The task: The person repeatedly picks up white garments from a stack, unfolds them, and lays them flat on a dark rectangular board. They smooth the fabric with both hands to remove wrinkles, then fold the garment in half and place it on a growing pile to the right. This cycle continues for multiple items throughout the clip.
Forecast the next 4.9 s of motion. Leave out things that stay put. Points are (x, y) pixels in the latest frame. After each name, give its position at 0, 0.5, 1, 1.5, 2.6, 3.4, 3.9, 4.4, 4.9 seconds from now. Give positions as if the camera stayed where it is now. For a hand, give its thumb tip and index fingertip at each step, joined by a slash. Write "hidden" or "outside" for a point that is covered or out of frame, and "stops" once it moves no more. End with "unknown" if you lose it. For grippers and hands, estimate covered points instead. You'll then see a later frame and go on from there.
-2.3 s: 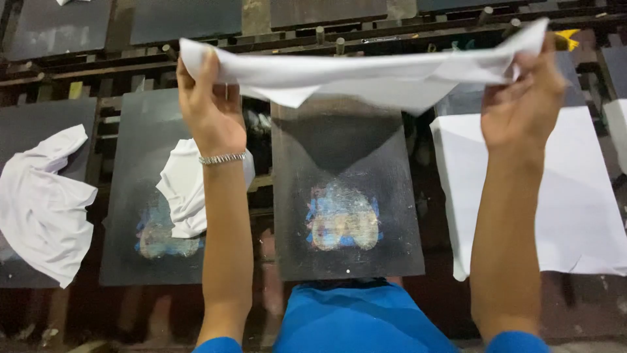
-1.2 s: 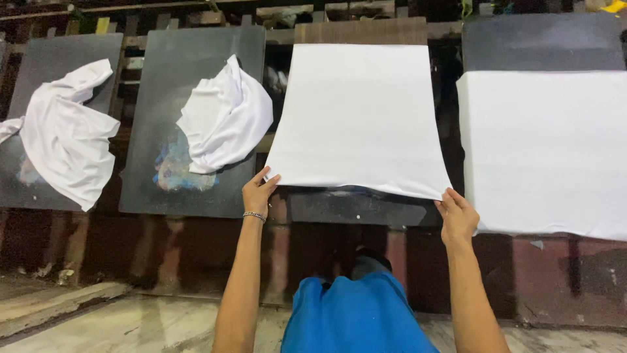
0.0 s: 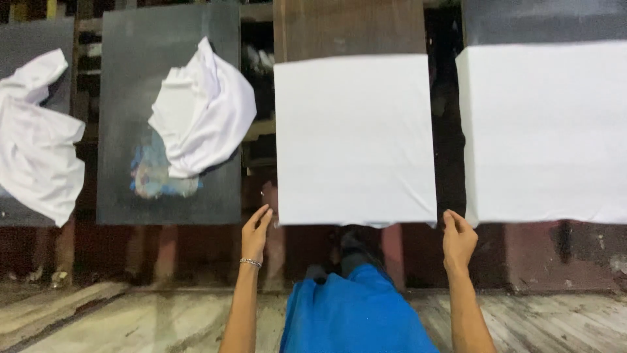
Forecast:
white fabric panel: (202, 111) (202, 111) (202, 111) (202, 111) (202, 111) (207, 105) (177, 100) outside (162, 47)
left hand: (271, 211)/(267, 205) (276, 95)/(280, 102) (251, 79)/(250, 73) (268, 75)/(269, 72) (336, 237)/(341, 212) (182, 141)/(182, 145) (125, 107)/(145, 101) outside (71, 76)/(62, 71)
right hand: (445, 215)/(448, 213) (435, 81)/(430, 95) (460, 41)/(456, 47) (436, 53)/(434, 63) (358, 205)/(387, 188) (213, 176)/(216, 190) (172, 87)/(177, 90) outside (243, 68)/(249, 72)

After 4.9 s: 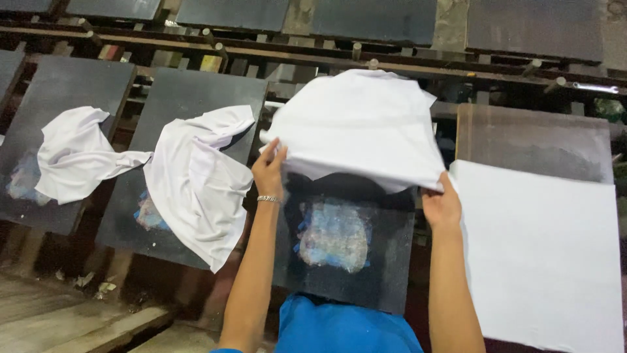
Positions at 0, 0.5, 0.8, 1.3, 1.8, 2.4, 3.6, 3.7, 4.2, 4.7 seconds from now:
white fabric panel: (355, 129) (347, 182) (342, 205) (341, 223) (344, 217) stops
left hand: (287, 147)/(275, 139) (262, 228)/(250, 214) (254, 265)/(239, 246) (252, 290)/(241, 269) (256, 263)/(249, 247) (278, 142)/(273, 141) (334, 195)/(323, 174) (329, 224)/(319, 201) (269, 308)/(263, 278) (137, 241)/(133, 231)
right hand: (444, 169)/(438, 170) (415, 258)/(419, 258) (421, 289)/(421, 295) (422, 308)/(422, 313) (420, 271)/(415, 276) (438, 162)/(436, 167) (350, 187)/(373, 170) (338, 213)/(361, 195) (318, 289)/(349, 280) (229, 234)/(235, 226)

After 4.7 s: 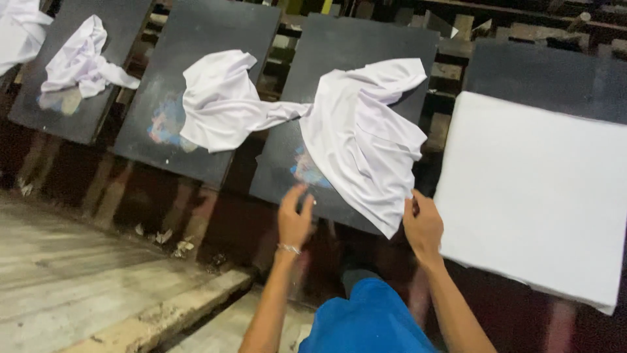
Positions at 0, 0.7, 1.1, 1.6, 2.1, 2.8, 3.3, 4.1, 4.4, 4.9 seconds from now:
white fabric panel: (364, 140) (358, 125) (391, 127) outside (364, 59) (343, 119) (337, 143) (337, 151) (337, 155) (339, 146)
left hand: (312, 198)/(307, 187) (337, 117)/(323, 87) (382, 81)/(373, 81) outside (269, 92)/(272, 84) (249, 161)/(242, 151) (236, 190)/(229, 175) (254, 141)/(254, 140) (282, 79)/(286, 90) (270, 59)/(269, 62)
right hand: (409, 201)/(413, 193) (417, 126)/(415, 118) (515, 109)/(515, 80) outside (441, 136)/(444, 127) (416, 206)/(423, 202) (407, 242)/(415, 236) (409, 188)/(402, 196) (425, 114)/(419, 122) (445, 91)/(445, 97)

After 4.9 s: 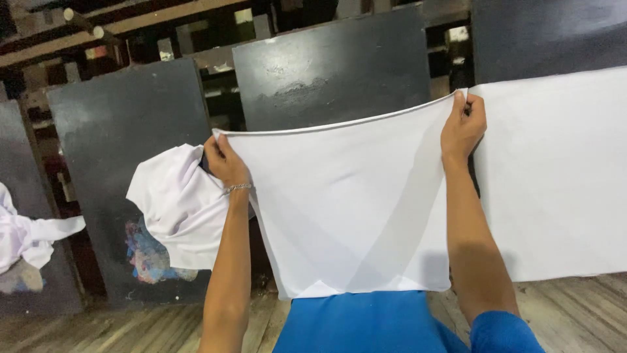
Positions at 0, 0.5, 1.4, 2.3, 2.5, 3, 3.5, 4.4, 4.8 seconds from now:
white fabric panel: (179, 204) (179, 204) (179, 204) (190, 213) (188, 224) (87, 142) outside (146, 211) (154, 239)
left hand: (220, 137)/(219, 137) (292, 158)/(269, 141) (206, 325)/(210, 316) (137, 190)/(142, 188) (127, 228)/(138, 223) outside outside (71, 295)/(69, 281) (77, 327)/(69, 309)
right hand: (460, 95)/(460, 101) (420, 124)/(458, 106) (317, 249)/(351, 237) (233, 257)/(244, 251) (233, 259)/(245, 265) (234, 76)/(227, 79) (160, 129)/(174, 117) (263, 260)/(274, 258) (263, 299)/(270, 296)

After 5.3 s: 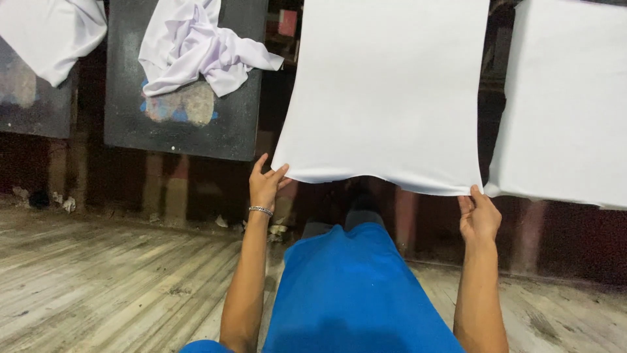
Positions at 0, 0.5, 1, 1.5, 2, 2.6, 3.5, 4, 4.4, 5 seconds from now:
white fabric panel: (384, 93) (386, 95) (383, 106) (389, 89) stops
white fabric panel: (196, 49) (196, 49) (196, 49) (196, 49) (196, 49) (196, 49) (196, 49) (208, 34) (179, 50) outside
left hand: (287, 166)/(265, 156) (297, 91)/(300, 103) (298, 2)/(297, 8) outside (342, 21)/outside (381, 54)/(375, 28) (224, 186)/(228, 179) (178, 35)/(172, 29) (72, 22)/(128, 29) outside
right hand: (474, 188)/(474, 191) (480, 103)/(465, 118) (493, 13)/(489, 24) outside (460, 13)/outside (392, 59)/(410, 35) (250, 136)/(267, 118) (209, 77)/(216, 85) (255, 77)/(261, 66) outside

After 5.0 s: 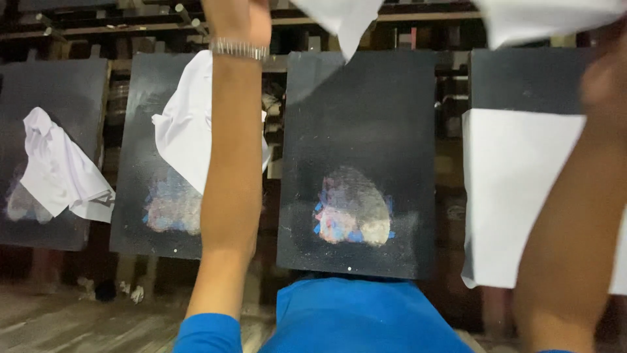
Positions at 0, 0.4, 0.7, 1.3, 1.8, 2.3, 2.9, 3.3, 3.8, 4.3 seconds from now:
white fabric panel: (431, 12) (358, 103) (353, 142) (353, 202) (356, 200) (356, 200) (359, 193) stops
left hand: (260, 23)/(266, 27) (272, 145)/(256, 142) (270, 202)/(258, 192) (266, 268)/(259, 254) (270, 277)/(263, 265) (275, 170)/(285, 179) (270, 127)/(272, 123) (285, 120)/(272, 113) (355, 235)/(349, 210) (284, 311)/(278, 278)
right hand: (595, 7)/(593, 7) (441, 167)/(455, 160) (436, 213)/(447, 220) (449, 274)/(461, 286) (444, 283)/(455, 292) (433, 186)/(425, 195) (462, 124)/(458, 134) (449, 122)/(455, 125) (365, 214)/(395, 201) (359, 269)/(394, 265)

